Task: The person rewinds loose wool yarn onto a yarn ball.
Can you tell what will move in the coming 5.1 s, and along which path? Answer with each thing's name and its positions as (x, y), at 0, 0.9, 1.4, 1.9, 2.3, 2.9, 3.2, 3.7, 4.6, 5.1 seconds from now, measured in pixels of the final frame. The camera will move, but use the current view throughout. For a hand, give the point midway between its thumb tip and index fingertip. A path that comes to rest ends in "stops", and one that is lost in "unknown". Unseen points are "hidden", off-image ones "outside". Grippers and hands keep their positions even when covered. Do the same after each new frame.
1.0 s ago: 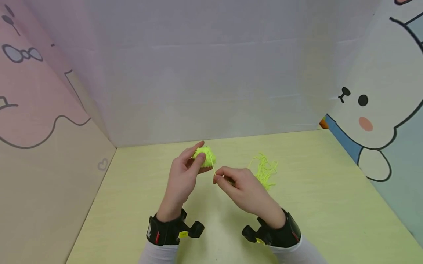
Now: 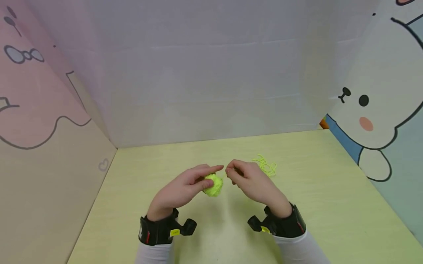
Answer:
neon yellow yarn ball: (213, 185) (200, 159) (203, 158) (212, 186) (212, 183) (209, 164) (210, 162) (210, 167) (217, 174) (215, 170)
loose neon yellow yarn: (266, 168) (259, 172) (258, 174) (261, 172) (261, 170) (258, 175) (258, 175) (260, 173) (264, 170) (266, 169)
left hand: (217, 174) (200, 149) (201, 148) (217, 176) (216, 171) (210, 158) (209, 156) (210, 158) (219, 165) (218, 163)
right hand: (225, 174) (212, 184) (209, 186) (218, 180) (220, 177) (211, 185) (207, 184) (212, 182) (233, 163) (225, 168)

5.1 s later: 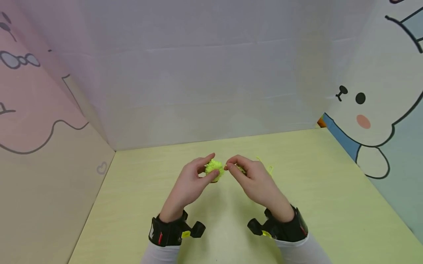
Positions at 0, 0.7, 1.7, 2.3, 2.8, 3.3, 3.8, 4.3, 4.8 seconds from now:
neon yellow yarn ball: (214, 170) (211, 163) (214, 179) (214, 172) (209, 165) (208, 162) (211, 169) (214, 178) (211, 174)
loose neon yellow yarn: (266, 168) (258, 175) (263, 171) (265, 170) (260, 173) (260, 176) (260, 174) stops
left hand: (217, 164) (210, 160) (217, 175) (218, 168) (209, 159) (206, 156) (211, 163) (216, 173) (215, 169)
right hand: (224, 168) (210, 183) (221, 173) (221, 170) (213, 179) (209, 186) (216, 181) (223, 172) (224, 170)

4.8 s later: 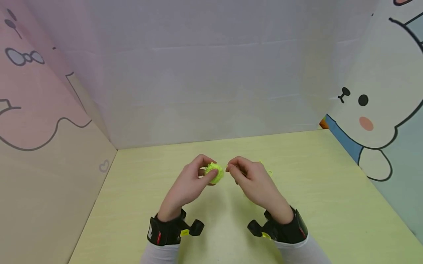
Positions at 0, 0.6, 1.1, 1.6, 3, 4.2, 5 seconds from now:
neon yellow yarn ball: (213, 173) (212, 166) (211, 160) (212, 166) (206, 158) (213, 172) (211, 163)
loose neon yellow yarn: (264, 172) (263, 173) (262, 175) (262, 174) (260, 179) (266, 172) (260, 176)
left hand: (217, 169) (213, 161) (208, 155) (211, 160) (203, 151) (216, 168) (209, 157)
right hand: (226, 169) (217, 179) (213, 183) (213, 182) (210, 196) (223, 174) (213, 183)

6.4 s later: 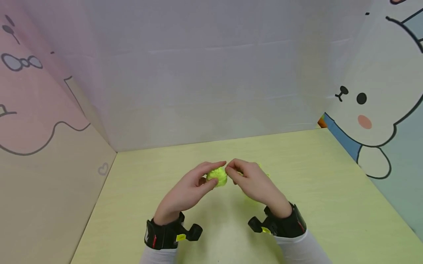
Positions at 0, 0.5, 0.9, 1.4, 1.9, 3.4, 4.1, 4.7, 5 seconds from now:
neon yellow yarn ball: (217, 177) (216, 172) (210, 160) (205, 158) (211, 169) (219, 177) (212, 164) (215, 170) (215, 172)
loose neon yellow yarn: (261, 175) (260, 178) (260, 180) (259, 178) (247, 202) (249, 201) (260, 177) (246, 208) (245, 205)
left hand: (221, 172) (220, 168) (209, 156) (203, 154) (213, 163) (222, 174) (214, 157) (218, 163) (217, 162)
right hand: (225, 173) (225, 169) (212, 184) (214, 183) (221, 175) (229, 168) (213, 183) (216, 182) (222, 176)

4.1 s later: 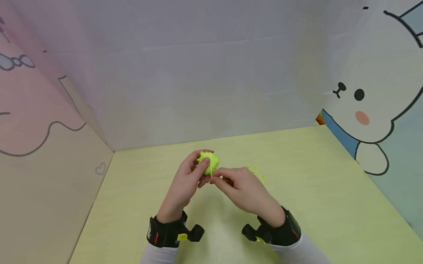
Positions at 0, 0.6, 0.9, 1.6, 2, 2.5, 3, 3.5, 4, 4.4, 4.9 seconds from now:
neon yellow yarn ball: (209, 163) (212, 169) (212, 171) (215, 171) (209, 163) (207, 162) (214, 172) (216, 180) (211, 171) (207, 164) (201, 162)
loose neon yellow yarn: (256, 175) (243, 207) (242, 204) (243, 203) (236, 208) (230, 211) (239, 205) (243, 201) (239, 205) (231, 210) (231, 211)
left hand: (210, 156) (214, 161) (214, 161) (220, 168) (209, 161) (206, 159) (216, 168) (219, 178) (214, 168) (204, 161) (197, 156)
right hand: (210, 182) (213, 181) (219, 175) (225, 166) (212, 176) (208, 181) (218, 179) (221, 172) (217, 174) (211, 182) (211, 186)

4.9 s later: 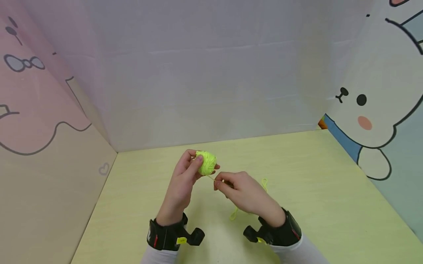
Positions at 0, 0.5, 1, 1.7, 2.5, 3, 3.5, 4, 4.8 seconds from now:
neon yellow yarn ball: (206, 163) (209, 165) (215, 174) (212, 166) (214, 168) (216, 175) (213, 174) (209, 162) (210, 158)
loose neon yellow yarn: (235, 213) (242, 211) (245, 206) (235, 212) (242, 212) (246, 206) (241, 206) (234, 213) (237, 214)
left hand: (202, 158) (207, 159) (218, 170) (216, 164) (212, 163) (217, 172) (216, 170) (206, 158) (205, 155)
right hand: (216, 187) (216, 185) (224, 177) (216, 178) (214, 183) (224, 176) (221, 173) (212, 185) (214, 186)

